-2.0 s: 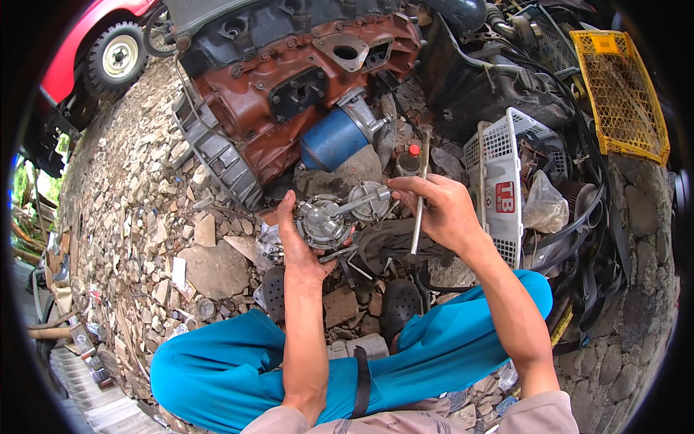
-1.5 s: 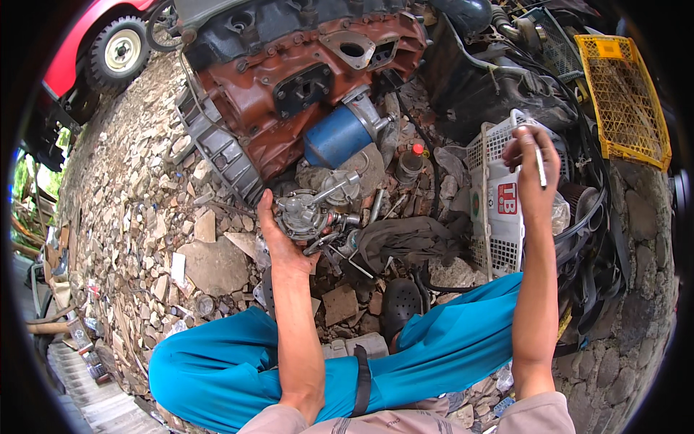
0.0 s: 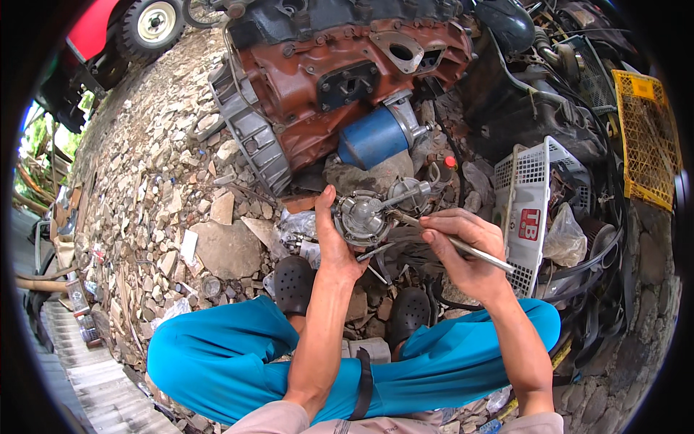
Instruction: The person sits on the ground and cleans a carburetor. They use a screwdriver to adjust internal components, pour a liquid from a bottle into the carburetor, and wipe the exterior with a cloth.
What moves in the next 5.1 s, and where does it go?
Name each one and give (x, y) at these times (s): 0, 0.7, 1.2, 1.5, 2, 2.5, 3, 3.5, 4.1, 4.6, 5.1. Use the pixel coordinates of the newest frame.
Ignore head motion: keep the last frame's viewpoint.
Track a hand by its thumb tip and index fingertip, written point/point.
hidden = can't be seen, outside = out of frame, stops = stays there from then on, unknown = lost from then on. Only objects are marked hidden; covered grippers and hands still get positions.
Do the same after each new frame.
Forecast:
silver metal carburetor: (374, 212) (370, 214) (369, 211) (367, 212) (370, 216) (364, 211) (361, 212) (366, 209) (368, 211) (369, 211) (347, 206)
thin long-handled cleaning brush: (453, 241) (450, 251) (435, 259) (444, 244) (445, 230) (445, 254) (426, 270) (435, 266) (455, 258) (431, 267) (418, 278)
left hand: (323, 185)/(369, 196) (323, 191)/(362, 196) (316, 191)/(362, 197) (315, 192)/(360, 197) (325, 195)/(365, 202) (318, 194)/(363, 196) (311, 192)/(353, 192) (314, 192)/(361, 194) (320, 194)/(358, 197) (310, 198)/(354, 192) (300, 198)/(338, 193)
right hand: (426, 237)/(427, 225) (427, 236)/(424, 225) (411, 244)/(408, 229) (413, 235)/(410, 222) (413, 232)/(409, 220) (418, 238)/(414, 226) (405, 254)/(399, 242) (416, 251)/(410, 244) (436, 231)/(434, 216) (410, 241)/(407, 230) (395, 261)/(393, 241)

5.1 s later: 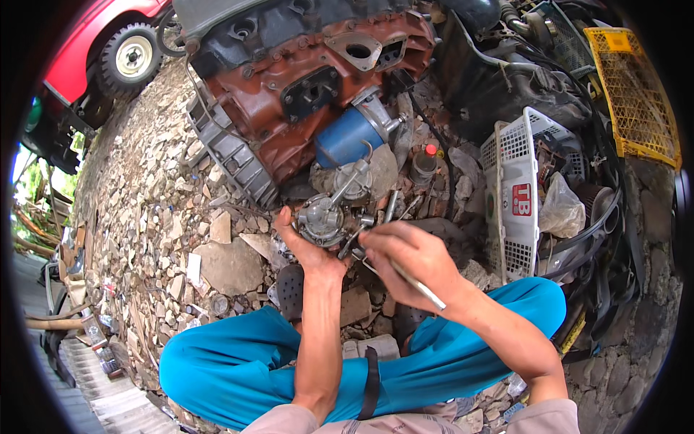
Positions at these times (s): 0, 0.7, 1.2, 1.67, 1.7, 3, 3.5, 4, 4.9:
silver metal carburetor: (329, 209) (340, 208) (346, 212) (356, 215) (356, 214) (363, 216) (365, 213) (371, 215) (375, 215)
thin long-handled cleaning brush: (400, 270) (419, 236) (419, 261) (429, 269) (432, 261) (435, 255) (429, 262) (434, 267) (443, 254)
left hand: (282, 209)/(319, 198) (283, 203)/(321, 195) (289, 202)/(336, 195) (299, 202)/(346, 198) (299, 201)/(346, 197) (319, 204)/(370, 197) (327, 200)/(376, 194) (334, 198)/(383, 199) (337, 199)/(389, 201)
right hand: (375, 257)/(368, 237) (391, 233)/(383, 219) (379, 248)/(385, 238) (391, 249)/(403, 244) (393, 247)/(405, 242) (390, 243)/(389, 236) (386, 247)/(391, 235) (395, 249)/(400, 236) (393, 238)/(405, 234)

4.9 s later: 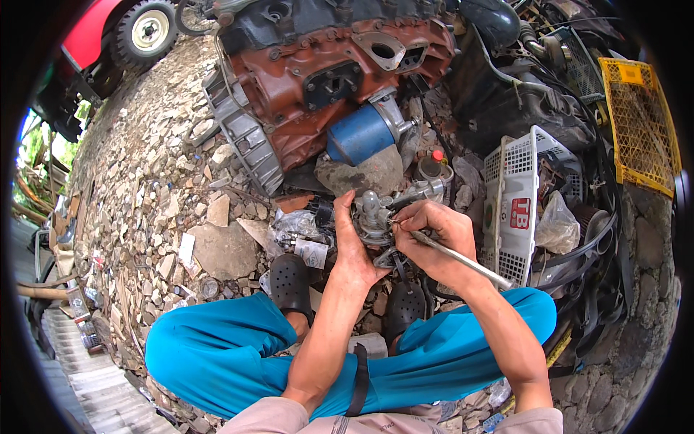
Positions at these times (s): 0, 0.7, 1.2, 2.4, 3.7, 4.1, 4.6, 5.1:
silver metal carburetor: (382, 209) (376, 207) (380, 205) (372, 204) (356, 202) stops
thin long-handled cleaning brush: (447, 252) (440, 255) (438, 259) (439, 248) (438, 220) (407, 253) (419, 252) (433, 236)
left hand: (346, 189)/(397, 197) (342, 191)/(389, 194) (340, 187)/(390, 189) (334, 185)/(381, 188) (320, 186)/(370, 188) (317, 186)/(367, 187) (309, 187)/(353, 185) (322, 186)/(366, 186)
right hand: (399, 232)/(413, 228) (397, 232)/(405, 226) (403, 233)/(405, 225) (407, 237)/(407, 218) (416, 204)/(406, 209) (386, 235)/(381, 224) (391, 235)/(388, 220) (406, 214)/(404, 199)

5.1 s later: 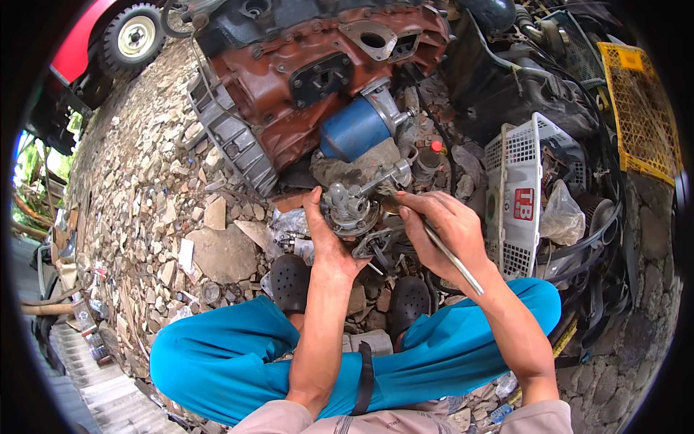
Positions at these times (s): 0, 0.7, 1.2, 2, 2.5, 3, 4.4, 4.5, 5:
silver metal carburetor: (357, 201) (354, 206) (352, 205) (356, 202) (356, 203) (347, 205) (346, 196) (343, 195) (339, 194)
thin long-handled cleaning brush: (434, 238) (413, 262) (427, 252) (426, 246) (424, 250) (401, 275) (404, 275) (414, 264) (410, 256)
left hand: (316, 187)/(362, 184) (302, 193)/(345, 193) (296, 192)/(345, 187) (301, 189)/(347, 187) (295, 192)/(340, 186) (289, 202)/(327, 192) (302, 200)/(340, 190) (295, 203)/(331, 187) (299, 212)/(325, 185)
right hand: (404, 215)/(402, 200) (383, 240)/(378, 227) (396, 233)/(392, 214) (394, 226)/(391, 211) (393, 224)/(388, 206) (377, 246)/(374, 230) (379, 247)/(375, 237) (384, 241)/(381, 230) (383, 239)/(378, 237)

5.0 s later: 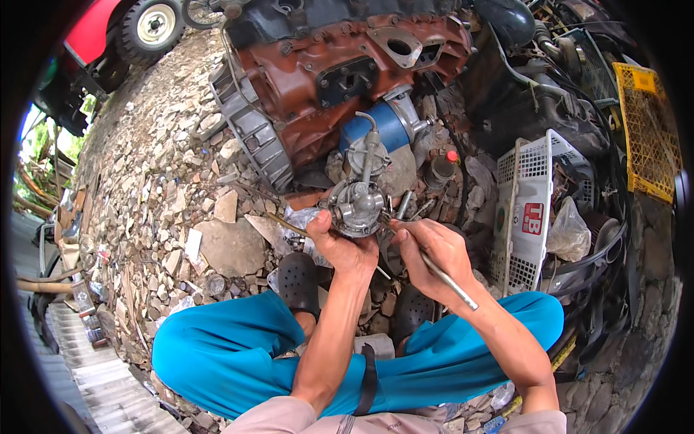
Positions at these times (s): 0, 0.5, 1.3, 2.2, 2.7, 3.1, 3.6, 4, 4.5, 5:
silver metal carburetor: (361, 195) (364, 193) (395, 194) (402, 221) (385, 206) (361, 195) (359, 193) (360, 196) stops
thin long-handled cleaning brush: (427, 261) (433, 261) (438, 232) (457, 237) (508, 223) (434, 262) (429, 259) (431, 252) (417, 271) (414, 277)
left hand: (321, 210)/(347, 185) (317, 208)/(343, 187) (336, 198)/(382, 185) (377, 190)/(404, 209) (389, 191)/(401, 203) (359, 179)/(373, 187) (356, 180)/(366, 190) (357, 181)/(368, 187) (352, 182)/(372, 188) (348, 183)/(376, 189)
right hand: (401, 243)/(398, 240) (408, 235)/(404, 221) (407, 249)/(419, 199) (442, 261)/(438, 219) (482, 202)/(476, 173) (411, 247)/(411, 232) (406, 242)/(403, 229) (409, 243)/(403, 232) (396, 255)/(390, 247) (393, 265)/(390, 254)

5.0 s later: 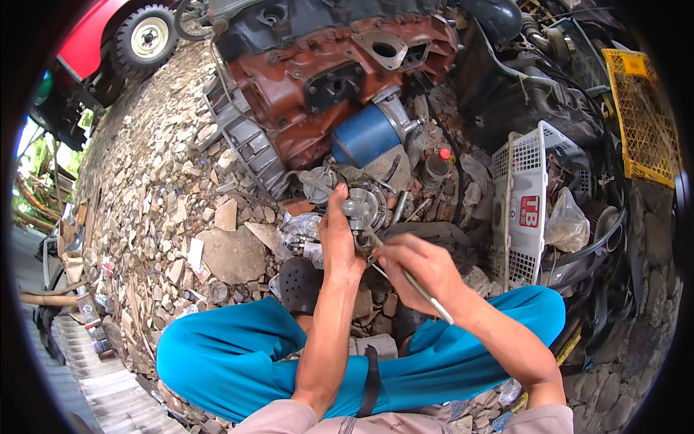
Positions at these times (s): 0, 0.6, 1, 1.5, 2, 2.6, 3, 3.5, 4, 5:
silver metal carburetor: (352, 202) (342, 186) (370, 185) (408, 173) (417, 193) (394, 198) (379, 191) (380, 191) (383, 194) (399, 200)
thin long-handled cleaning brush: (407, 275) (445, 238) (436, 229) (493, 212) (492, 213) (526, 218) (444, 252) (435, 254) (432, 254) (480, 241)
left hand: (338, 185)/(366, 190) (321, 182)/(347, 178) (351, 192)/(375, 182) (455, 248)/(429, 194) (329, 185)/(363, 196) (378, 200)/(391, 200) (364, 190)/(378, 196) (364, 186)/(371, 187) (367, 192)/(372, 191) (386, 200)/(393, 201)
right hand: (386, 264)/(382, 253) (415, 224)/(419, 203) (408, 218)/(418, 204) (467, 185)/(475, 176) (466, 195)/(474, 189) (520, 200)/(496, 166) (423, 227)/(420, 216) (416, 231)/(411, 223) (409, 230)/(410, 220) (453, 213)/(454, 205)

